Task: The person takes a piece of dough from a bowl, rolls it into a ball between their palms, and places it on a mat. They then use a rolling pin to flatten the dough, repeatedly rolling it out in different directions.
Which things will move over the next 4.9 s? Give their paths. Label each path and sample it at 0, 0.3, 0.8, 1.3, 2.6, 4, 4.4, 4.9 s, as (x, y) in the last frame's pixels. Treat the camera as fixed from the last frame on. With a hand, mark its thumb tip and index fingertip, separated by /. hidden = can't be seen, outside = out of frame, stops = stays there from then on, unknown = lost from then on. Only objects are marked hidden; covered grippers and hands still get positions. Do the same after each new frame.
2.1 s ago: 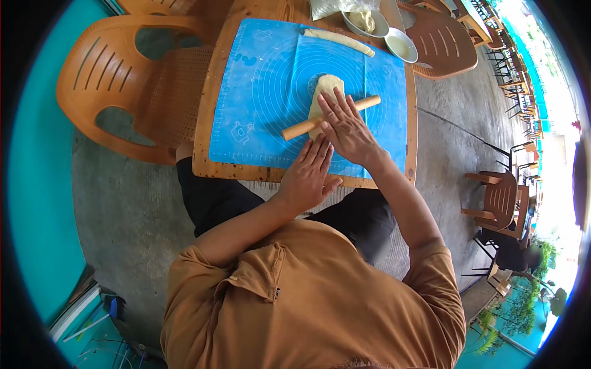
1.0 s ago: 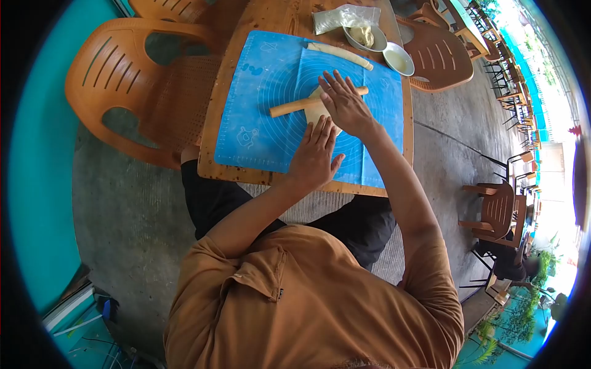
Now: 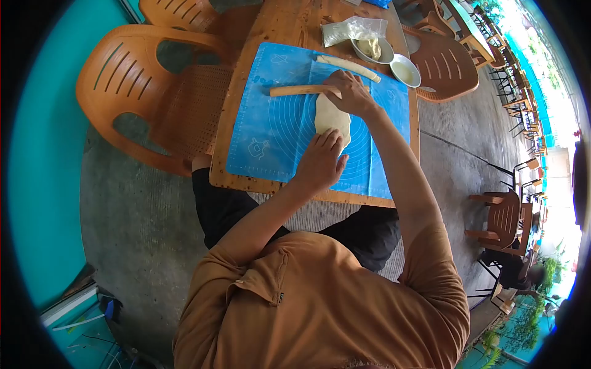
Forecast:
wooden rolling pin: (319, 89) (324, 79) (337, 135) (344, 134) (362, 122) (364, 113) (370, 105) (344, 115)
left hand: (345, 155)/(341, 135) (342, 154)/(343, 136) (319, 146)/(323, 129) (326, 150)/(333, 126) (337, 146)/(332, 122) unknown
right hand: (326, 86)/(325, 77) (330, 84)/(327, 74) (340, 142)/(348, 130) (321, 124)/(340, 108) (358, 115)/(360, 107) (349, 106)/(360, 88) (360, 95)/(365, 87) (336, 115)/(333, 102)

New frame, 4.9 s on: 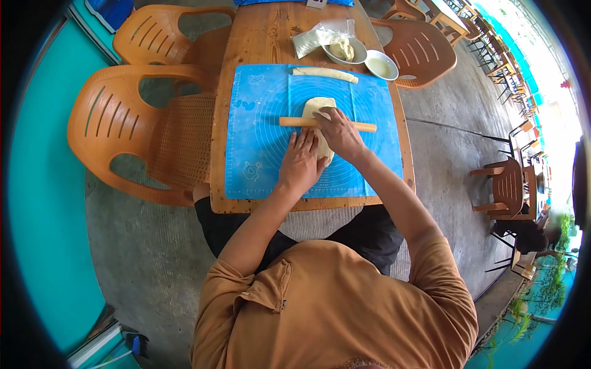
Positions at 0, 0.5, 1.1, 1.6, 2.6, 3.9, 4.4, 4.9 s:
wooden rolling pin: (328, 124) (326, 108) (327, 95) (326, 89) (328, 114) (334, 83) (326, 111) (333, 118)
left hand: (326, 154)/(315, 132) (326, 155)/(314, 132) (325, 153)/(315, 131) (327, 155)/(315, 133) (327, 154)/(315, 132) (328, 153)/(315, 131) (307, 111)/(302, 94) (302, 127)/(298, 108)
right hand: (320, 125)/(315, 112) (316, 93)/(318, 74) (317, 67)/(329, 50) (329, 96)/(326, 80) (328, 107)/(328, 89) (332, 85)/(333, 79) (331, 107)/(328, 90) (343, 120)/(345, 100)

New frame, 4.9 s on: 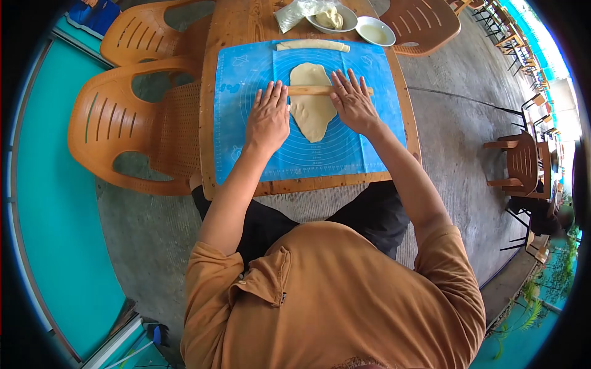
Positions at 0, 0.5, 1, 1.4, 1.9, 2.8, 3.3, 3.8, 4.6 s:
wooden rolling pin: (321, 90) (321, 98) (325, 113) (326, 117) (329, 130) (331, 151) (326, 156) (316, 149) (299, 125)
left hand: (288, 104)/(283, 84) (291, 90)/(283, 72) unknown
right hand: (333, 92)/(334, 71) (336, 97)/(337, 77) (343, 127)/(342, 103) (340, 124)/(340, 100) (345, 141)/(345, 115) (351, 167)/(347, 145) (356, 153)/(349, 143) (337, 145)/(324, 129) (284, 114)/(280, 91)

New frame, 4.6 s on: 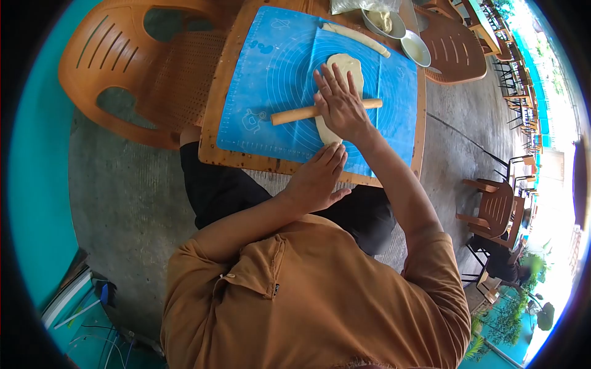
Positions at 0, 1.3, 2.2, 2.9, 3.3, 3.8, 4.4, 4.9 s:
wooden rolling pin: (328, 110) (316, 67) (311, 50) (312, 40) (350, 69) (344, 123) (352, 102) (365, 107)
flattened piece of dough: (339, 101) hidden (337, 92) (340, 89) (340, 93) (344, 90) stops
right hand: (317, 93)/(319, 69) (314, 42)/(324, 23) (317, 32)/(328, 13) (308, 39)/(308, 33) (347, 70)/(352, 66) (326, 114)/(344, 94) (351, 91)/(366, 76) (342, 94)/(361, 78)

